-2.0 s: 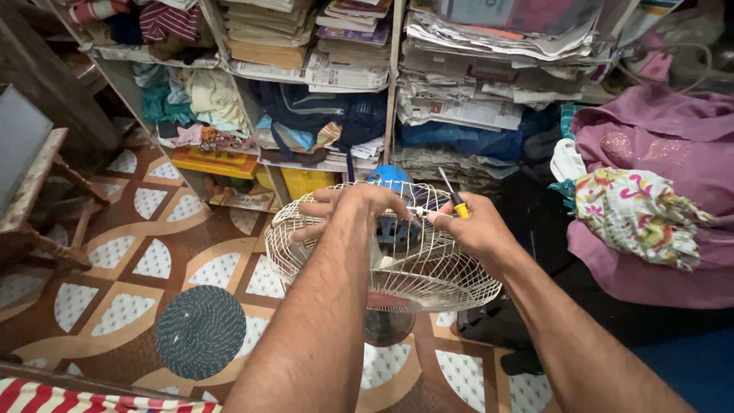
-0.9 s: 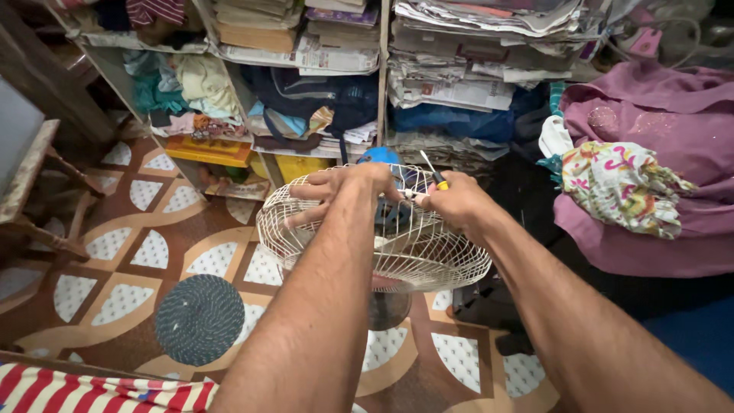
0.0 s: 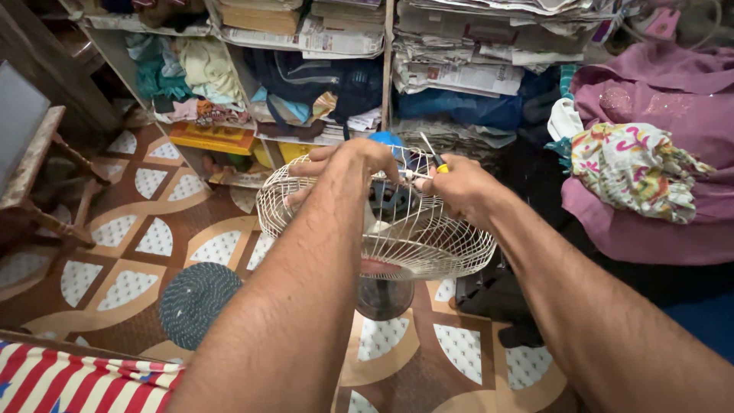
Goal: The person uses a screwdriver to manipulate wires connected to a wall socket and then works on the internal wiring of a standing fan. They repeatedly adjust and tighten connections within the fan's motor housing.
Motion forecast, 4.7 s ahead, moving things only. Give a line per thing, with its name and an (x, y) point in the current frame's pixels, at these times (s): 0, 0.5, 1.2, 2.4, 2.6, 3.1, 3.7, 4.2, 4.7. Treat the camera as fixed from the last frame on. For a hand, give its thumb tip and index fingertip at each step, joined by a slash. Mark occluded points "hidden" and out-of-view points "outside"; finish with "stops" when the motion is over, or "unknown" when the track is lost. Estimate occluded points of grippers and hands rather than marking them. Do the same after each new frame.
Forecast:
standing fan with white wire cage: (377, 216) (375, 213) (378, 210) (379, 213) (380, 212) (375, 210) (379, 210) (373, 210) (370, 203)
yellow and black screwdriver: (439, 162) (436, 157) (435, 155) (436, 149) (439, 146) (436, 145) (464, 130) (431, 131) (444, 119)
left hand: (402, 178)/(307, 161) (392, 173)/(303, 154) (395, 172)/(306, 151) (395, 161)/(323, 144) (404, 159)/(350, 136) (367, 202)/(341, 151) (394, 204)/(355, 152) (358, 214)/(286, 148) (386, 229)/(309, 203)
right hand: (417, 182)/(429, 180) (417, 176)/(425, 178) (420, 177)/(423, 170) (412, 174)/(439, 175) (419, 165)/(431, 177) (422, 162)/(433, 166) (438, 154)/(451, 150) (407, 147)/(427, 150) (421, 134)/(430, 135)

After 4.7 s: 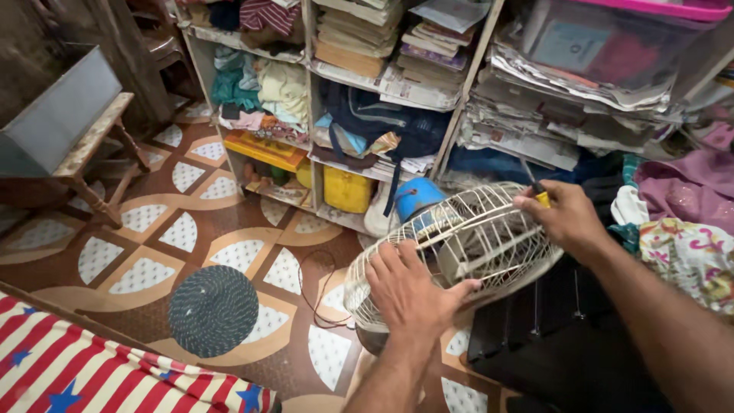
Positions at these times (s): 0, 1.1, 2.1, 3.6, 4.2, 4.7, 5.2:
standing fan with white wire cage: (455, 252) (454, 252) (426, 238) (426, 223) (411, 230) (397, 237) (403, 241)
yellow and black screwdriver: (538, 189) (467, 239) (394, 201) hidden hidden (352, 202) hidden
left hand: (476, 283)/(403, 241) (405, 252)/(415, 236) (351, 229)/(341, 213) (351, 222)/(334, 211) (358, 223)/(331, 209) (355, 229)/(336, 211) (360, 231)/(338, 211)
right hand: (514, 199)/(519, 201) (441, 243)/(465, 223) (380, 208)/(403, 191) (349, 198)/(380, 182) (353, 202)/(366, 190) (355, 205)/(363, 195) (359, 200)/(371, 196)

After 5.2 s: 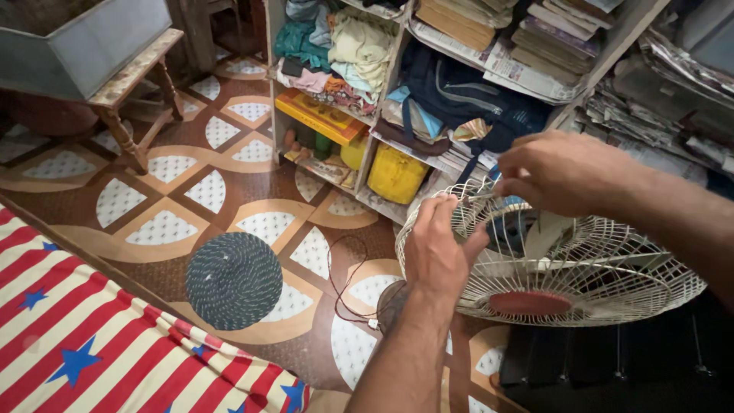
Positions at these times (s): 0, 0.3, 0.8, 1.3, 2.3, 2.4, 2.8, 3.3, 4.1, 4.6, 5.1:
left hand: (481, 231)/(454, 201) (480, 232)/(455, 202) (476, 234)/(449, 203) (478, 233)/(451, 202) (474, 234)/(449, 197) (476, 235)/(449, 199) (478, 229)/(451, 196) (479, 232)/(452, 196) (448, 204)/(449, 196) (454, 187)/(447, 192) (442, 195)/(453, 180)
right hand: (496, 192)/(504, 191) (492, 197)/(500, 188) (488, 199)/(494, 178) (485, 184)/(501, 185) (501, 207)/(479, 185) (497, 207)/(472, 185) (495, 209)/(486, 173) (496, 188)/(518, 184) (487, 191)/(517, 184) (493, 202)/(507, 181) (483, 190)/(498, 182)

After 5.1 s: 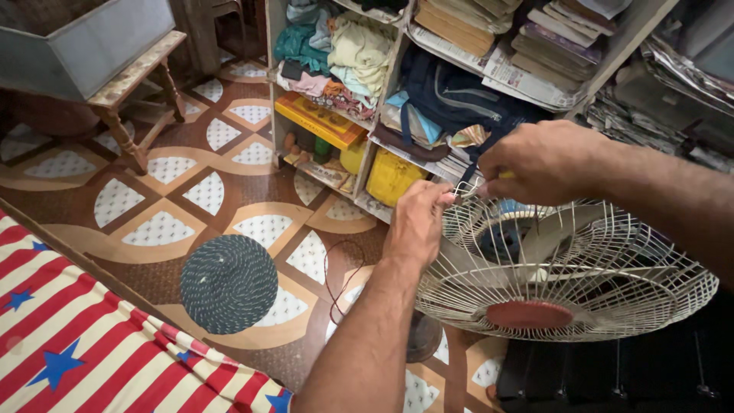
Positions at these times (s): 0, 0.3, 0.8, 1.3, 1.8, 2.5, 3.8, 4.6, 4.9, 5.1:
standing fan with white wire cage: (557, 262) (556, 261) (550, 260) (552, 260) (546, 261) (539, 261) (548, 267) (542, 267) (544, 265) (557, 253)
yellow and black screwdriver: (495, 180) (494, 171) (484, 186) (485, 189) (473, 195) (476, 191) hidden hidden hidden hidden
left hand: (440, 199)/(451, 183) (440, 198)/(450, 183) (432, 201)/(446, 187) (437, 200)/(447, 187) (440, 202)/(440, 184) (442, 226)/(442, 200) (479, 251)/(444, 212) (476, 255)/(447, 228) (485, 260)/(444, 222) (517, 280)/(468, 235)
right hand: (482, 194)/(497, 186) (477, 189)/(495, 184) (494, 197)/(499, 188) (500, 190)/(508, 188) (507, 208)/(480, 188) (497, 201)/(507, 195) (509, 202)/(486, 183) (550, 188)/(533, 170) (553, 210)/(592, 197) (597, 193)/(614, 185)

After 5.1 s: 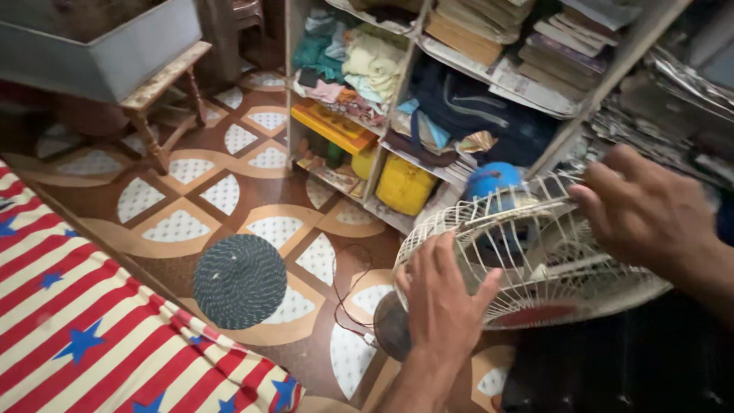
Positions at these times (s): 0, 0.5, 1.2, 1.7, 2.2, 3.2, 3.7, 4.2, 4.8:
standing fan with white wire cage: (537, 252) (553, 233) (593, 244) (570, 255) (554, 245) (555, 262) (552, 262) (553, 260) (556, 257)
yellow and black screwdriver: hidden hidden hidden hidden hidden (674, 379) (648, 364) (631, 364) (636, 372)
left hand: (498, 277)/(451, 234) (560, 282)/(507, 208) (517, 255)/(517, 138) (649, 234)/(590, 165) (651, 283)/(603, 210) (647, 292)/(598, 218) (643, 295)/(598, 217) (641, 310)/(598, 214) (644, 309)/(601, 220)
right hand: (575, 195)/(593, 188) (614, 192)/(651, 164) (590, 249)/(634, 200) (667, 309)/(679, 303) (600, 330)/(626, 322) (641, 367)/(647, 340) (642, 366)/(644, 338) (629, 367)/(632, 345) (630, 364)/(632, 361)

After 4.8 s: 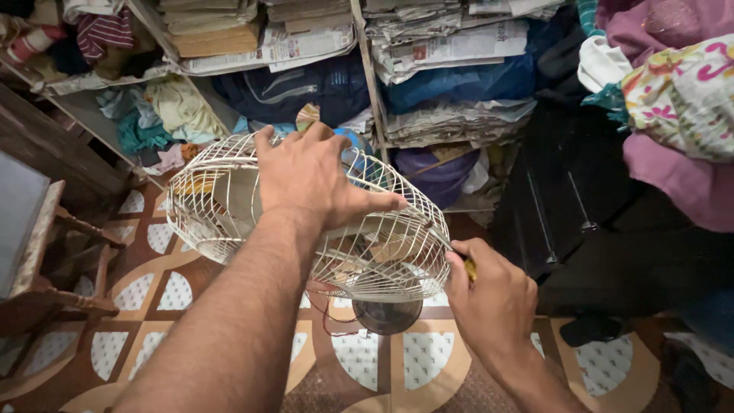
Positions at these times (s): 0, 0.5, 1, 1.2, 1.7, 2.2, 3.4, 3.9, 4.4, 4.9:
standing fan with white wire cage: (309, 219) (311, 218) (313, 218) (312, 217) (316, 217) (315, 219) (313, 216) (311, 218) (297, 221) (270, 235)
yellow and black screwdriver: (463, 259) (458, 258) (468, 257) (473, 257) (480, 252) (468, 243) hidden (463, 252) (447, 245) (424, 202)
left hand: (407, 212)/(344, 144) (408, 206)/(345, 144) (415, 190)/(342, 151) (416, 193)/(340, 157) (414, 193)/(345, 150) (415, 193)/(346, 153) (420, 187)/(342, 155) (417, 185)/(337, 160) (403, 190)/(332, 129) (410, 162)/(383, 173)
right hand: (453, 257)/(459, 249) (446, 255)/(453, 256) (448, 248)/(444, 261) (460, 253)/(468, 253) (464, 246)/(475, 248) (461, 245)/(473, 246) (453, 229)/(457, 255) (474, 253)/(477, 275) (442, 226)/(425, 226) (419, 212)/(427, 183)

